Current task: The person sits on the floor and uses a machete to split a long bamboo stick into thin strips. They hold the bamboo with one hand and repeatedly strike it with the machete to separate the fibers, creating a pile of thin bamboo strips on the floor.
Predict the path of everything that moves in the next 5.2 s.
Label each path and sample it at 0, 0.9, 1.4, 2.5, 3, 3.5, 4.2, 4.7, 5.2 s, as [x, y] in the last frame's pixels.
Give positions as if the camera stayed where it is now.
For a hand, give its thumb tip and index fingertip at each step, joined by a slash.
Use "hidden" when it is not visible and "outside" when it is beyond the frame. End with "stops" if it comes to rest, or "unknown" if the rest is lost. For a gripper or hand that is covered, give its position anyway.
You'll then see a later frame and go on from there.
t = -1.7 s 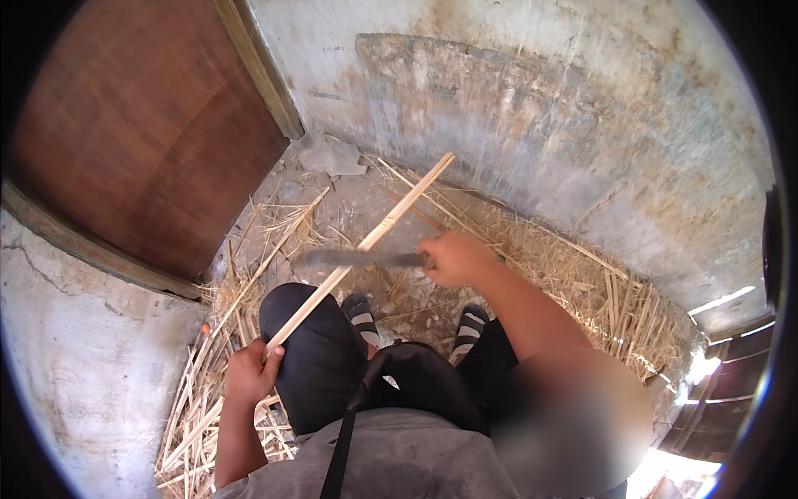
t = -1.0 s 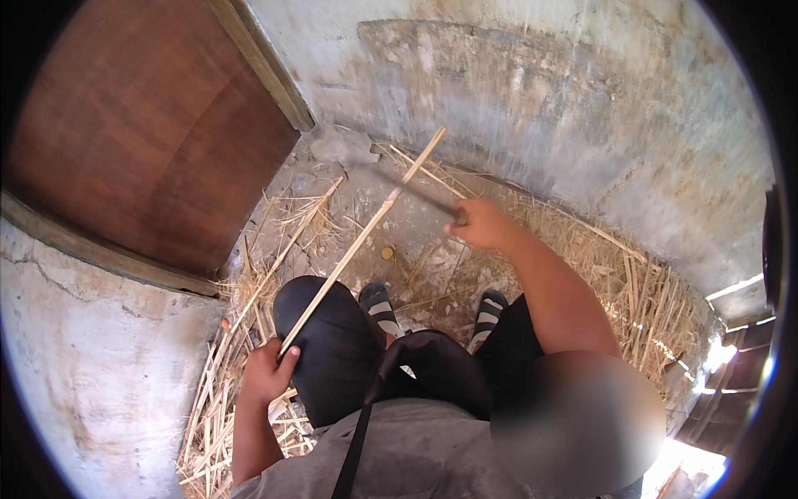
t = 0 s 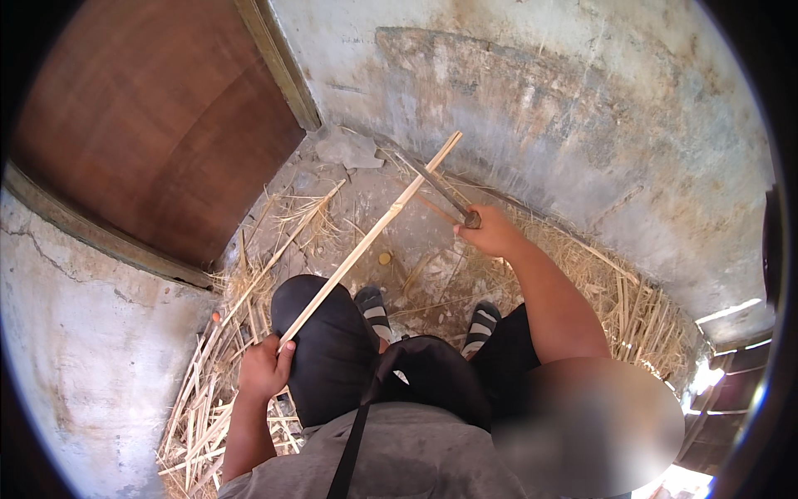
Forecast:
right hand: [453, 232]/[462, 223] [470, 232]/[475, 222] [500, 208]/[512, 202] [450, 239]/[456, 226] [451, 251]/[453, 233] [447, 260]/[451, 237] [473, 229]/[478, 220] [469, 231]/[476, 221] [464, 237]/[472, 222]

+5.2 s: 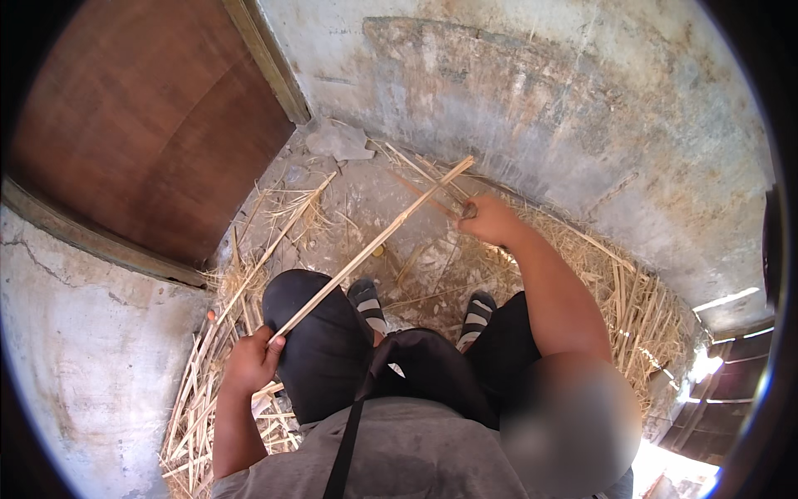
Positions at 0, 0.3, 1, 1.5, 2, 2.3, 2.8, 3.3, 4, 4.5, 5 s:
left hand: [282, 338]/[269, 346] [282, 338]/[269, 346] [283, 338]/[271, 345] [284, 337]/[271, 345] [283, 337]/[271, 346] [284, 341]/[272, 345] [283, 338]/[270, 344] [284, 339]/[271, 344] [280, 336]/[269, 342] [265, 341]/[256, 355] [273, 343]/[265, 359]
right hand: [457, 227]/[465, 211] [463, 228]/[466, 217] [453, 236]/[459, 221] [447, 240]/[451, 221] [440, 248]/[442, 226] [456, 227]/[460, 211] [454, 230]/[456, 211] [450, 239]/[454, 220] [457, 216]/[462, 202] [458, 225]/[466, 214] [448, 243]/[452, 229]

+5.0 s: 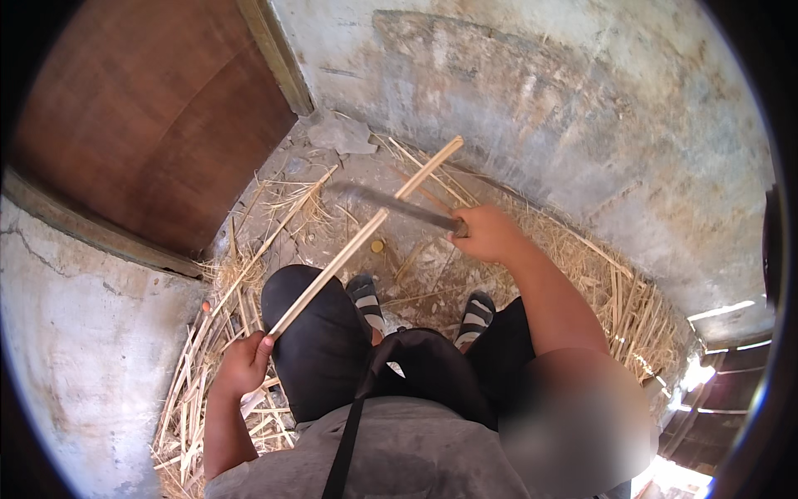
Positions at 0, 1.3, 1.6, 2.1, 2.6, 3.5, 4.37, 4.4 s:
right hand: [452, 242]/[456, 228] [439, 240]/[438, 227] [440, 241]/[440, 226] [448, 247]/[444, 227] [450, 243]/[448, 223] [463, 222]/[463, 202] [486, 207]/[495, 200] [490, 203]/[497, 200]

